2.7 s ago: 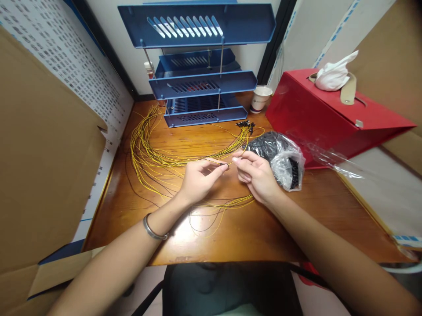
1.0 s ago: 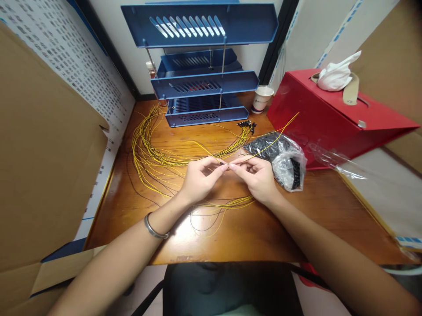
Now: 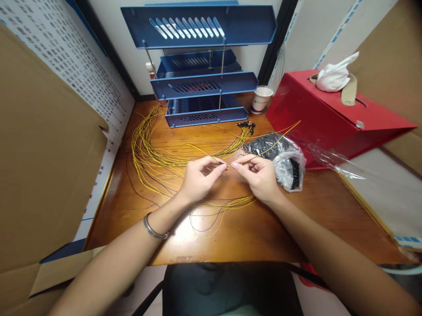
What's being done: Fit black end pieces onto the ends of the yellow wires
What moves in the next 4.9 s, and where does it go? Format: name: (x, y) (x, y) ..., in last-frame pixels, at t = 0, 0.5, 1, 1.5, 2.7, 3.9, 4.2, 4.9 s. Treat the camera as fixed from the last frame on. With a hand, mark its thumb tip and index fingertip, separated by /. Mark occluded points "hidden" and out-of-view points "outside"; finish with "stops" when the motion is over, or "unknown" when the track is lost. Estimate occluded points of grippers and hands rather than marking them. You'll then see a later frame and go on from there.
left hand: (228, 168)/(227, 169) (228, 167)/(227, 168) (227, 166)/(225, 168) (228, 167)/(226, 168) (224, 165)/(227, 158) (229, 164)/(224, 166) stops

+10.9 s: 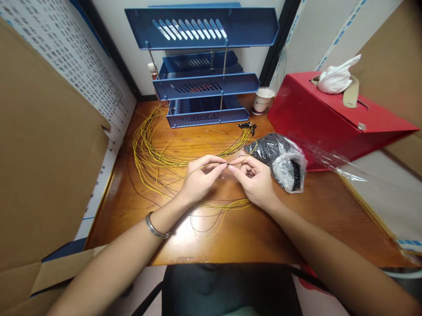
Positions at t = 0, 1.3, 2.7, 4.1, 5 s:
small black end piece: (228, 164) (227, 165) (227, 165) (227, 168) (230, 173)
yellow and brown wire pair: (233, 163) (235, 163) (235, 163) (234, 169) (238, 174)
left hand: (229, 166)/(226, 164) (228, 165)/(224, 166) (229, 165)/(225, 166) (229, 172)/(229, 168) (230, 176)/(231, 174)
right hand: (230, 167)/(231, 167) (233, 164)/(233, 167) (233, 164)/(232, 165) (233, 170)/(230, 169) (238, 175)/(235, 174)

